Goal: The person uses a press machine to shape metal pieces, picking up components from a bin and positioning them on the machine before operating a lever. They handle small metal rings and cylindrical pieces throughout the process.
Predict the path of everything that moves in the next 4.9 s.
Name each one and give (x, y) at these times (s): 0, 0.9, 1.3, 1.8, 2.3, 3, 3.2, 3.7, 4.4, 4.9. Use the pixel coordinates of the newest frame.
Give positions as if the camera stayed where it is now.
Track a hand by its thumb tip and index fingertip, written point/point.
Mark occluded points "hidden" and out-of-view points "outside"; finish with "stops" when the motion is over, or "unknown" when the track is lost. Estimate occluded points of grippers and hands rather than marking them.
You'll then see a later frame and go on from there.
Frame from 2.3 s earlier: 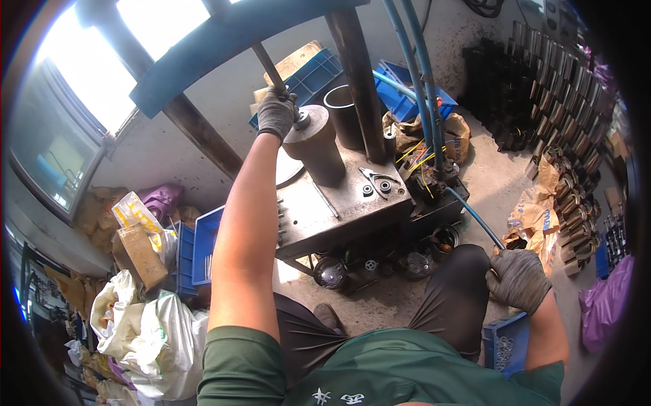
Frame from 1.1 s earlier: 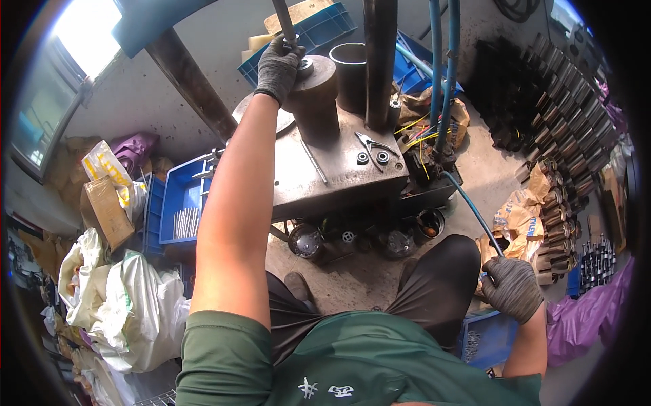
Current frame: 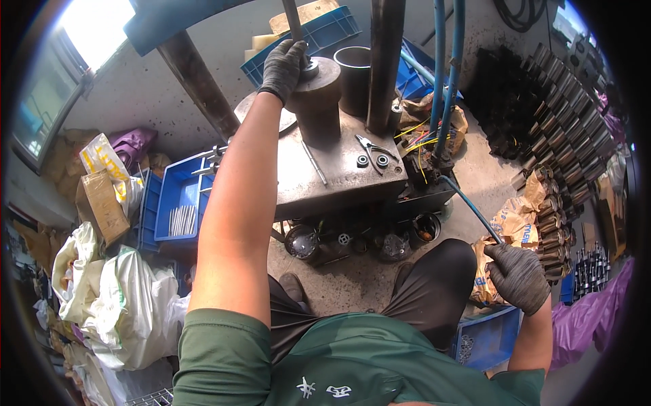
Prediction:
blue press lever with ball knob: (476, 212) (484, 145) (479, 148) (492, 210) stops
steel pressing tube: (293, 21) (288, 15) (325, 44) (334, 170) (325, 170) stops
assembled rotor shaft with bearing: (307, 67) (307, 65) (310, 63) (355, 232) (344, 223) (244, 219) stops
thin steel shaft: (314, 162) (314, 162) (314, 162) (314, 162) (314, 162) (314, 162) (314, 162) (314, 162) (310, 193) (360, 210)
small ball bearing: (362, 160) (362, 160) (362, 160) (362, 160) (362, 160) hidden hidden hidden (373, 178) (366, 177)
left hand: (301, 43)/(306, 48) (302, 43)/(305, 43) (325, 61)/(320, 50) (339, 191)/(351, 207) (332, 190)/(343, 203) (225, 211)/(239, 206) (223, 215)/(239, 210) (316, 199)/(315, 181) (303, 201)/(308, 200) (357, 235)/(362, 229)
right hand: (492, 267)/(490, 255) (500, 74)/(501, 59) (481, 72)/(498, 66) (463, 243)/(473, 211) (377, 187)/(378, 176) (360, 174)/(357, 163) (362, 175)/(360, 165) (367, 189)/(359, 177) (377, 181)/(373, 170) (372, 182)/(367, 168)

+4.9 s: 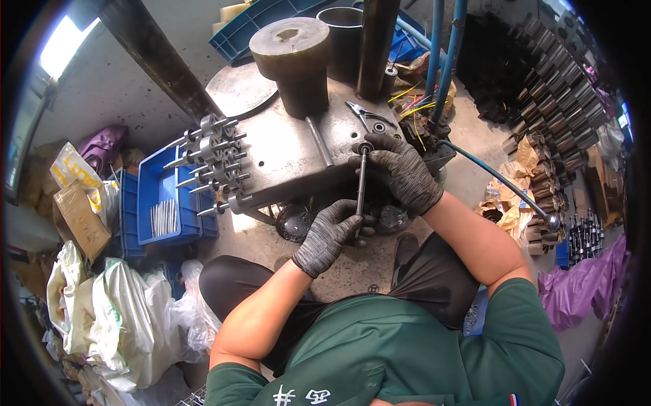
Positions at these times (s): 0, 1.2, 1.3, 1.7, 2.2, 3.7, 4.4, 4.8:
thin steel shaft: (361, 186) (351, 189) (346, 192) (320, 168) hidden hidden (306, 267) hidden
left hand: (361, 214)/(364, 207) (351, 213)/(347, 205) (345, 212)/(343, 203) (323, 212)/(314, 186) (341, 254)/(345, 243) (296, 254)/(295, 250) (302, 259)/(300, 254) unknown
right hand: (373, 154)/(364, 138) (352, 154)/(343, 159) (345, 164)/(338, 160) (339, 192)/(343, 190) (495, 273)/(498, 261) (460, 297)/(462, 304) (464, 300)/(465, 310) (477, 310)/(470, 312)

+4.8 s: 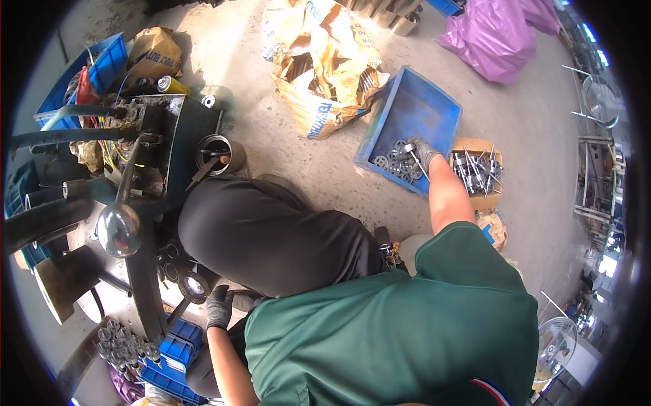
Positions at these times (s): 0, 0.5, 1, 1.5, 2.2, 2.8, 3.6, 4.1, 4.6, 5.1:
blue press lever with ball knob: (125, 183) (125, 183) (125, 183) (125, 183) (125, 183) (125, 183) (89, 202) (50, 190) (65, 176) (118, 179)
steel pressing tube: (115, 282) (115, 282) (115, 282) (115, 282) (115, 282) (116, 281) (75, 321) hidden hidden hidden
thin steel shaft: hidden hidden hidden (150, 277) (155, 264) (157, 269) (100, 314) (40, 304) (40, 286) (41, 281)
small ball bearing: hidden hidden hidden (158, 279) (159, 263) (154, 268) (98, 314) (39, 316) hidden hidden
slotted cylindrical metal rotor: (410, 149) (428, 115) (150, 315) (80, 340) (40, 288) (45, 298) stops
right hand: (408, 140)/(403, 148) (430, 112)/(420, 102) (195, 338)/(132, 280) (97, 341)/(66, 310) (44, 288)/(29, 272) (50, 279)/(37, 266) (63, 164)/(42, 174) unknown

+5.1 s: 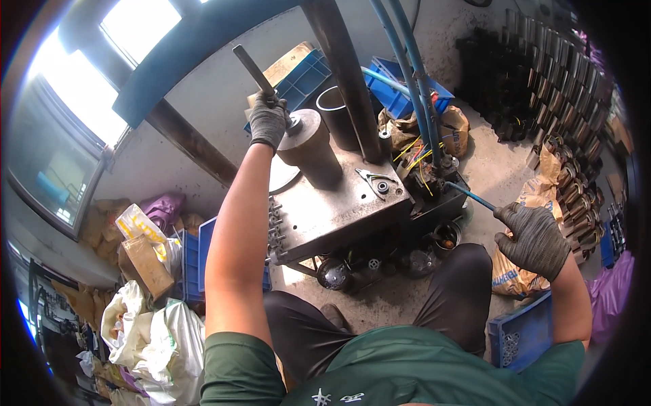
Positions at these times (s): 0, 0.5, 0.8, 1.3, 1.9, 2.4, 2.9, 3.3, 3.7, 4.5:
blue press lever with ball knob: (478, 199) (477, 221) (476, 221) (476, 220) (475, 170) (476, 202) (481, 214) (480, 220) (481, 217) (481, 213)
steel pressing tube: (253, 70) (254, 67) (253, 67) (254, 70) (258, 73) (255, 75) (258, 77) (258, 79) (261, 82) (262, 85)
left hand: (280, 102)/(276, 93) (280, 104)/(275, 94) (280, 102)/(274, 93) (279, 103)/(276, 95) (288, 103)/(290, 102) (285, 104)/(286, 104) (287, 106)/(288, 105) (275, 101)/(278, 100) (277, 103)/(281, 103) (279, 104)/(283, 107)
right hand: (501, 239)/(500, 213) (493, 279)/(500, 274) (491, 279)/(499, 276) (491, 278)/(499, 274) (490, 125)/(485, 104) (504, 243)/(498, 228) (495, 268)/(497, 260) (492, 279)/(500, 275) (494, 275)/(497, 265) (499, 269)/(496, 255)

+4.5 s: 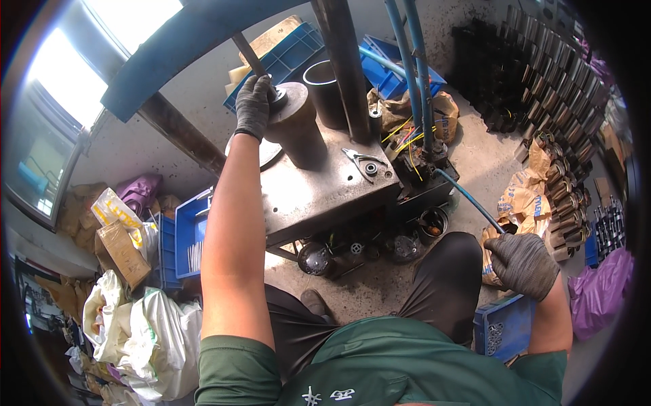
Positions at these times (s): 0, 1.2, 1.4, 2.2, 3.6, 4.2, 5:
blue press lever with ball knob: (474, 202) (460, 138) (468, 142) (490, 194) stops
steel pressing tube: (249, 55) (258, 70) (286, 120) (337, 178) stops
slotted cylindrical metal rotor: (278, 98) (275, 100) (294, 125) (366, 225) hidden hidden hidden
left hand: (265, 76)/(270, 79) (276, 88)/(271, 81) (306, 127)/(301, 114) (351, 193)/(360, 202) (293, 264)/(293, 266) (362, 248)/(356, 241) (366, 248)/(359, 236)
right hand: (495, 263)/(492, 248) (460, 54)/(474, 43) (463, 76)/(475, 70) (375, 231)/(372, 214) (369, 250)/(365, 238) (357, 248)/(356, 239) (364, 238)/(370, 222)

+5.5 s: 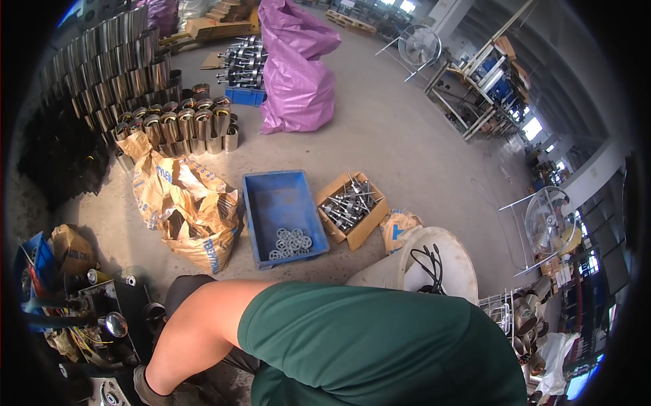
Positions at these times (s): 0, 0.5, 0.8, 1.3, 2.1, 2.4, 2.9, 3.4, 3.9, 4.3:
round metal tin of retaining rings: hidden hidden (191, 373) (178, 369) (193, 378) outside outside hidden hidden hidden
left hand: (192, 383)/(179, 386) (167, 392)/(166, 375) (170, 395)/(160, 381) (173, 396)/(161, 381) outside outside outside outside outside outside
right hand: outside/(164, 396) (182, 399)/(171, 391) (163, 388)/(159, 381) (159, 372)/(149, 371) (186, 378)/(185, 377) outside/(198, 404) outside outside outside outside

